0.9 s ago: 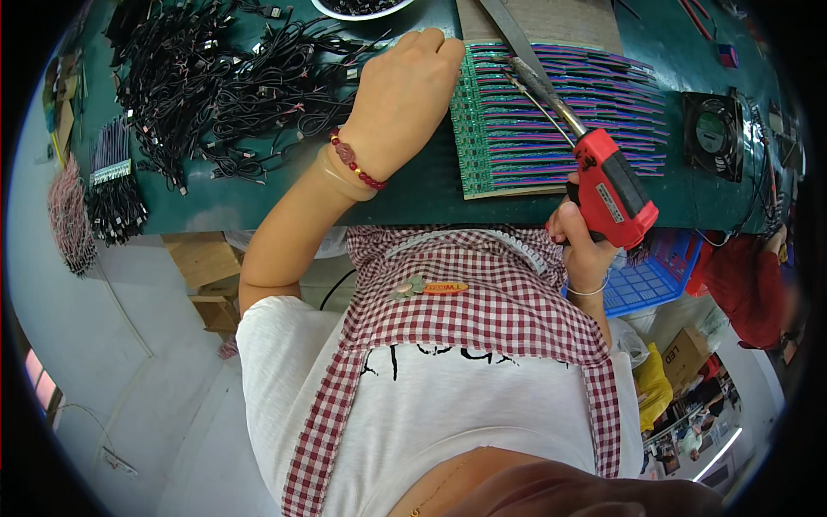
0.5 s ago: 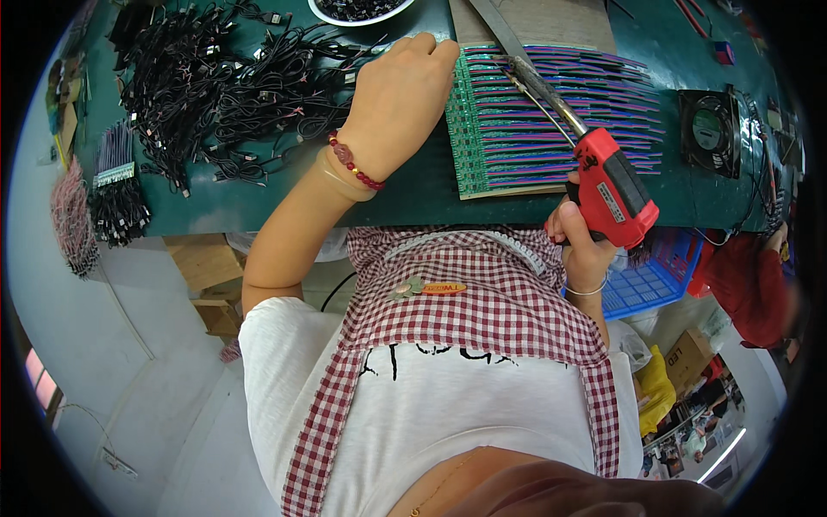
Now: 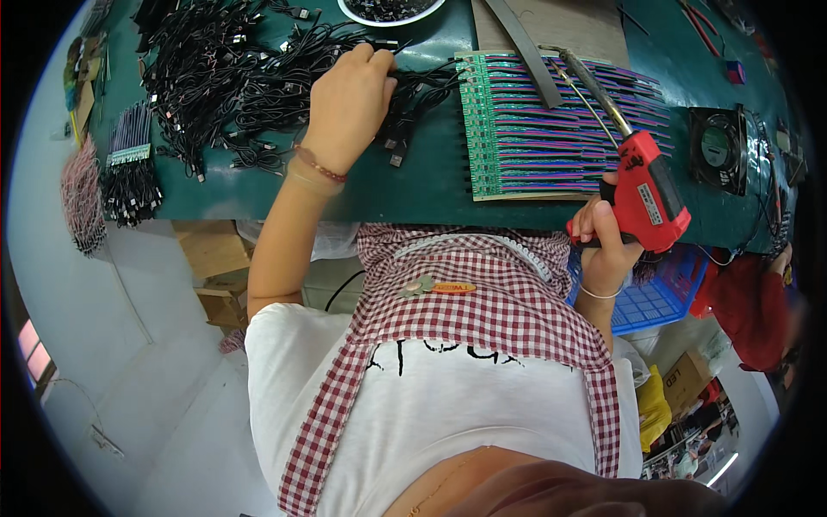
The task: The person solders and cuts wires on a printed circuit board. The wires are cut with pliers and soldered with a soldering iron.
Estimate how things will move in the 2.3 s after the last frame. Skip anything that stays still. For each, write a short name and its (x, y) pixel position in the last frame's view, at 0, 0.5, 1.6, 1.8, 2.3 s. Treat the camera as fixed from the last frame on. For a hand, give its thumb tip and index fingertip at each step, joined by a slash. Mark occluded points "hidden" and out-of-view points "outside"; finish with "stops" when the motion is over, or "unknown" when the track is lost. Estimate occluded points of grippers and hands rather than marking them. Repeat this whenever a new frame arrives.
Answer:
red soldering gun: (643, 189) (655, 192) (611, 130) (596, 134) (602, 127)
coiled black USB cable: (371, 45) (361, 31) (474, 169) (497, 172) (512, 180)
left hand: (391, 80)/(390, 65) (350, 31)/(339, 2) (433, 167)/(453, 144) (495, 198)/(516, 147) (518, 171)/(511, 177)
right hand: (599, 199)/(606, 173) (613, 203)/(617, 175) (539, 165)/(551, 152) (534, 172)/(543, 159) (543, 170)/(548, 145)

